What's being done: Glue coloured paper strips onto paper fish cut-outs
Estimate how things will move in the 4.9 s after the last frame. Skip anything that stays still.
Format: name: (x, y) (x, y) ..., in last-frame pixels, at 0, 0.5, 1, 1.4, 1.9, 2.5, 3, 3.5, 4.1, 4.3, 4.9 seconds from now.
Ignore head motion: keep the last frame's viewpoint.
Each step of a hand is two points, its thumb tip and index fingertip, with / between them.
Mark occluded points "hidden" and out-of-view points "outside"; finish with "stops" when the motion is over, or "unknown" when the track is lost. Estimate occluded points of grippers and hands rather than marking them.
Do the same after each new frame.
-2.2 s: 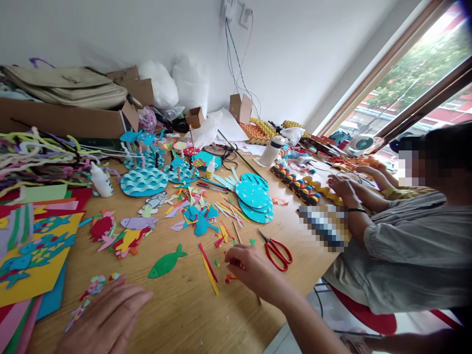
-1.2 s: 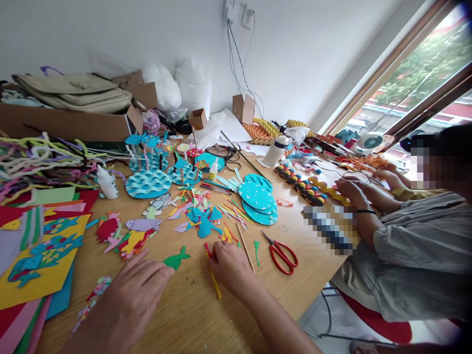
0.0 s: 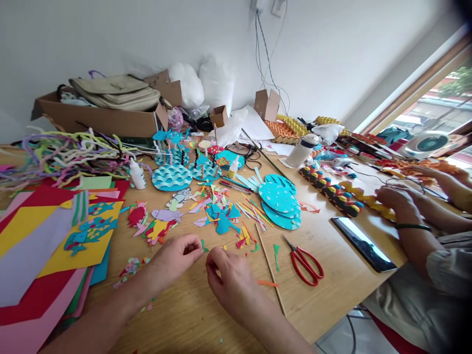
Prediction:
red paper strip: (217, 254) (195, 264) (191, 269) (186, 271) (182, 274) (182, 267) (183, 264) stops
left hand: (205, 251)/(200, 256) (198, 248)/(197, 250) (194, 246)/(192, 245) (191, 249)/(189, 249) (185, 253)/(180, 254) (178, 250)/(178, 256) stops
right hand: (214, 267)/(207, 271) (202, 279)/(204, 275) (205, 274)/(195, 278) (200, 276)/(192, 280) (194, 279)/(188, 285) (190, 279)/(185, 285) stops

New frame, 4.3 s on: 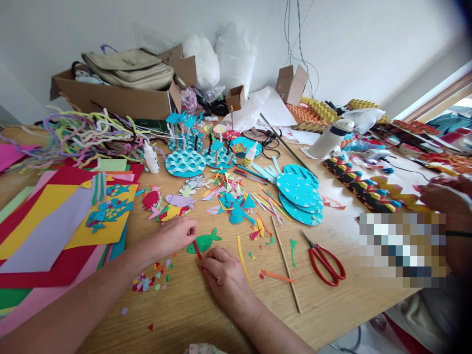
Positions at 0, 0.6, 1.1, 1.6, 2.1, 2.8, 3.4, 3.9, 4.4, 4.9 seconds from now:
left hand: (190, 235)/(190, 240) (190, 235)/(190, 240) (189, 235)/(190, 240) (190, 235)/(191, 240) (189, 235)/(192, 240) (191, 236)/(192, 242) (189, 234)/(192, 241) (184, 265)/(198, 265) (191, 288)/(210, 274) (180, 292)/(203, 281)
right hand: (203, 263)/(196, 268) (203, 263)/(196, 268) (203, 264)/(196, 268) (203, 263)/(196, 268) (198, 279)/(198, 275) (199, 244)/(195, 250) (204, 255)/(200, 263) (210, 242)/(204, 250) (199, 240)/(197, 246) (204, 238)/(200, 248)

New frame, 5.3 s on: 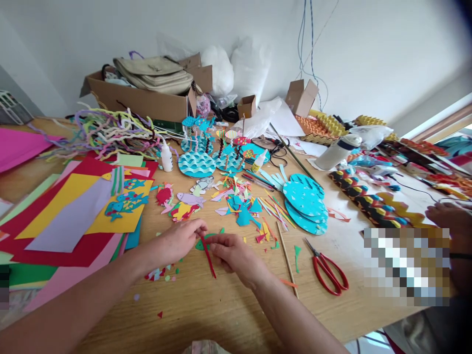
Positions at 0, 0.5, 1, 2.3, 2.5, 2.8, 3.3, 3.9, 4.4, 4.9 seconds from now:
red paper strip: (208, 256) (206, 252) (204, 247) (211, 258) stops
yellow paper strip: (245, 240) (245, 240) (245, 240) (250, 259) (251, 261) (252, 257) (249, 257) (233, 250) (221, 246) (221, 243)
left hand: (193, 234)/(207, 231) (194, 232)/(206, 229) (195, 233)/(207, 233) (223, 245)/(233, 248) (233, 248)/(244, 252) (232, 245)/(245, 237) (237, 236)/(234, 239) (223, 231)/(221, 235) (210, 229)/(206, 231) (215, 229)/(210, 231)
right hand: (207, 246)/(199, 247) (208, 250)/(201, 244) (206, 248)/(201, 242) (255, 278)/(253, 279) (259, 275)/(254, 278) (261, 277)/(254, 279) (254, 260)/(255, 273) (229, 251)/(230, 257) (228, 262)/(222, 254) (232, 254)/(221, 252)

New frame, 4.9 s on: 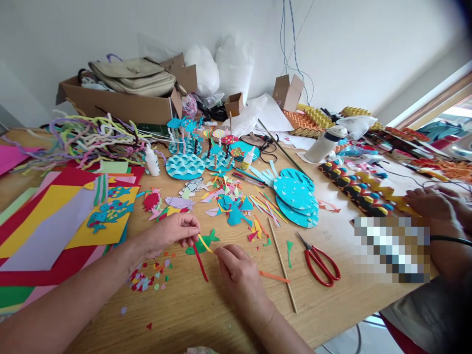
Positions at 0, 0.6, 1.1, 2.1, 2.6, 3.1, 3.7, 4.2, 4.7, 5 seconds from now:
yellow paper strip: (207, 247) (212, 250) (210, 250) (251, 235) stops
yellow paper strip: hidden hidden hidden hidden hidden hidden (229, 188) (220, 234) (213, 241) (211, 239)
left hand: (202, 232)/(198, 235) (198, 226)/(192, 229) (203, 239)/(198, 240) (226, 256)/(244, 252) (214, 267)/(232, 266) (213, 264)/(230, 261) (224, 204)/(224, 205) (218, 216)/(213, 220) (214, 226)/(208, 229) (209, 226)/(204, 231)
right hand: (222, 256)/(210, 255) (223, 254)/(215, 255) (226, 259)/(215, 258) (264, 199)/(260, 200) (251, 194)/(252, 192) (252, 196)/(253, 196) (238, 198)/(237, 201) (215, 229)/(217, 221) (216, 241)/(215, 244) (213, 245)/(215, 243)

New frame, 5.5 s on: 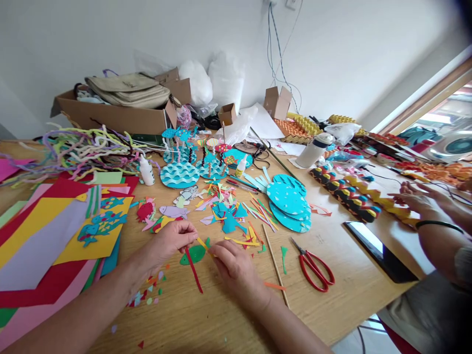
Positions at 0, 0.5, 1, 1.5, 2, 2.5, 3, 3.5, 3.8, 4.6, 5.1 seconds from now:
yellow paper strip: (206, 248) (210, 251) (197, 254) (193, 258) stops
left hand: (201, 235)/(196, 241) (205, 238)/(198, 245) (194, 241)/(190, 246) (189, 244)/(186, 249) (188, 244)/(186, 249) (188, 244)/(186, 249) (187, 244)/(186, 249) (186, 244)/(185, 250) (184, 244)/(187, 247) (181, 287)/(201, 278) (184, 293)/(201, 282)
right hand: (220, 258)/(206, 256) (210, 259)/(210, 253) (207, 269)/(199, 273) (202, 273)/(194, 277) (199, 275)/(194, 277) (199, 275)/(195, 277) (198, 275)/(193, 276) (199, 274)/(193, 275) (199, 275)/(194, 278) (210, 253)/(206, 262) (196, 254)/(196, 263)

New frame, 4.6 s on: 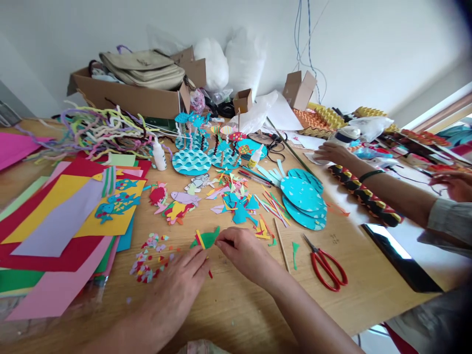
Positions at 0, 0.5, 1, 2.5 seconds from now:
left hand: (191, 270)/(210, 264) (194, 276)/(210, 267) (197, 277)/(209, 268) (192, 282)/(212, 271)
right hand: (221, 242)/(216, 249) (207, 241)/(205, 250) (206, 236)/(205, 243) (203, 230)/(202, 235)

